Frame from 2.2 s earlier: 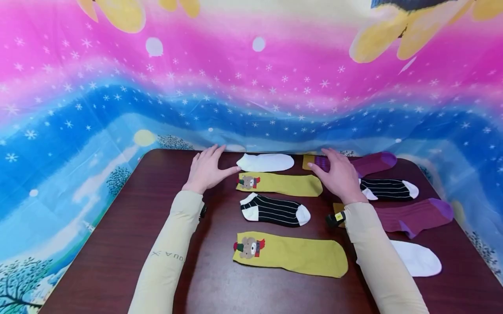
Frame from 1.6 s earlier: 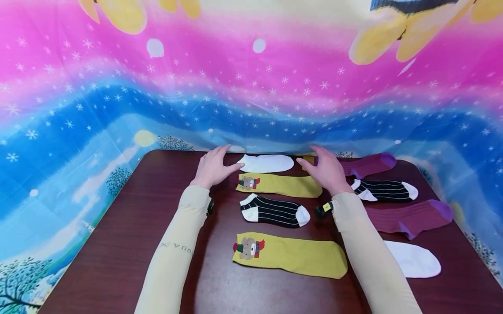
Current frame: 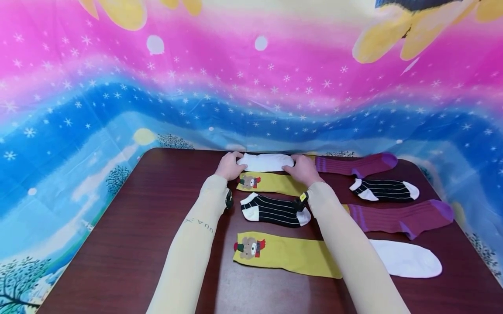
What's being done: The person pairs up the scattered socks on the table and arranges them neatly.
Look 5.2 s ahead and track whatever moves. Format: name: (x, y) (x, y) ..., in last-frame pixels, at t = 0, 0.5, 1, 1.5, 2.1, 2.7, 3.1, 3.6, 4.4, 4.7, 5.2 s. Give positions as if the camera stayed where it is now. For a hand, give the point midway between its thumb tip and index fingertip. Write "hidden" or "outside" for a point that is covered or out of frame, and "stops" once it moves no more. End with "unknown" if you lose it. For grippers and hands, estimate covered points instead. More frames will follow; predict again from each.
white ankle sock: (266, 162) (265, 165) (266, 165) (265, 164) (262, 162) (256, 163) (249, 159) (243, 155) (218, 145) (206, 131) (190, 126)
left hand: (247, 160) (244, 163) (245, 168) (245, 167) (235, 162) (233, 158) (226, 155) (217, 152) (188, 142) (177, 129) (160, 120)
right hand: (290, 162) (289, 165) (289, 168) (290, 164) (289, 162) (285, 164) (280, 164) (274, 158) (254, 147) (246, 136) (232, 131)

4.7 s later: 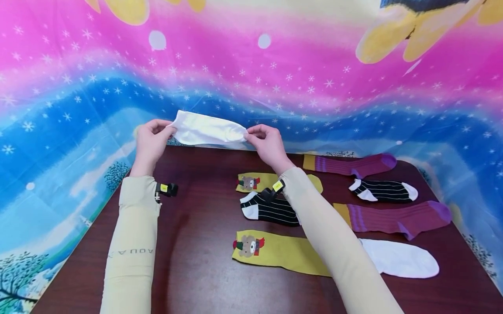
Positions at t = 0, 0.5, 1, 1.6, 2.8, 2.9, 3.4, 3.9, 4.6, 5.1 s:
white ankle sock: (207, 129) (197, 123) (195, 140) (195, 165) (188, 169) stops
left hand: (178, 126) (162, 116) (165, 136) (173, 157) (164, 168) (161, 168) (165, 150) (184, 146) (206, 150) unknown
right hand: (247, 134) (233, 129) (231, 146) (226, 169) (214, 179) (214, 177) (214, 166) (224, 163) (237, 159) unknown

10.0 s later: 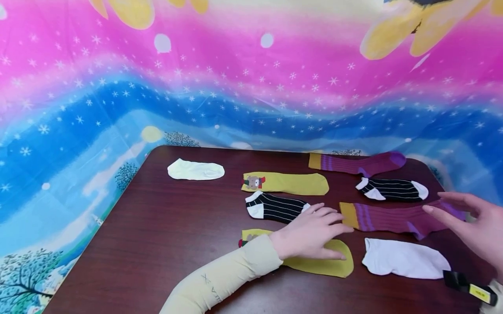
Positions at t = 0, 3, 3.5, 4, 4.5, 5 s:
white ankle sock: (406, 260) (405, 261) (411, 255) (412, 243) (404, 221) (383, 207)
left hand: (354, 245) (378, 263) (384, 259) (388, 246) (379, 222) (359, 201)

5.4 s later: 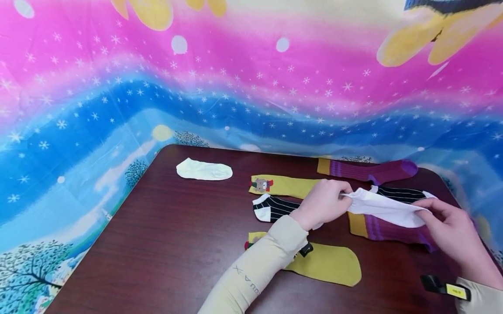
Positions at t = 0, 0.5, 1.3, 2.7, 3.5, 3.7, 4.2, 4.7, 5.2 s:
white ankle sock: (384, 208) (362, 196) (339, 185) (302, 176) (290, 165) (284, 164) (274, 161) (257, 157) (241, 150)
left hand: (354, 198) (333, 185) (312, 175) (275, 167) (262, 160) (258, 159) (248, 157) (232, 154) (215, 147)
right hand: (418, 208) (398, 209) (372, 197) (336, 186) (325, 169) (321, 167) (310, 164) (294, 159) (276, 153)

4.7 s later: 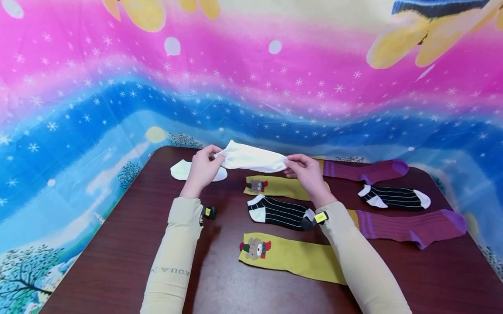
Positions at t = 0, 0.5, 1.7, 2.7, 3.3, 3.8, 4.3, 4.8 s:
white ankle sock: (251, 158) (235, 151) (212, 154) (198, 164) (199, 171) stops
left hand: (226, 155) (209, 148) (188, 151) (174, 159) (176, 169) (176, 165) (175, 164) (175, 170)
right hand: (288, 159) (270, 153) (243, 158) (227, 166) (225, 172) (225, 175) (224, 175) (221, 176)

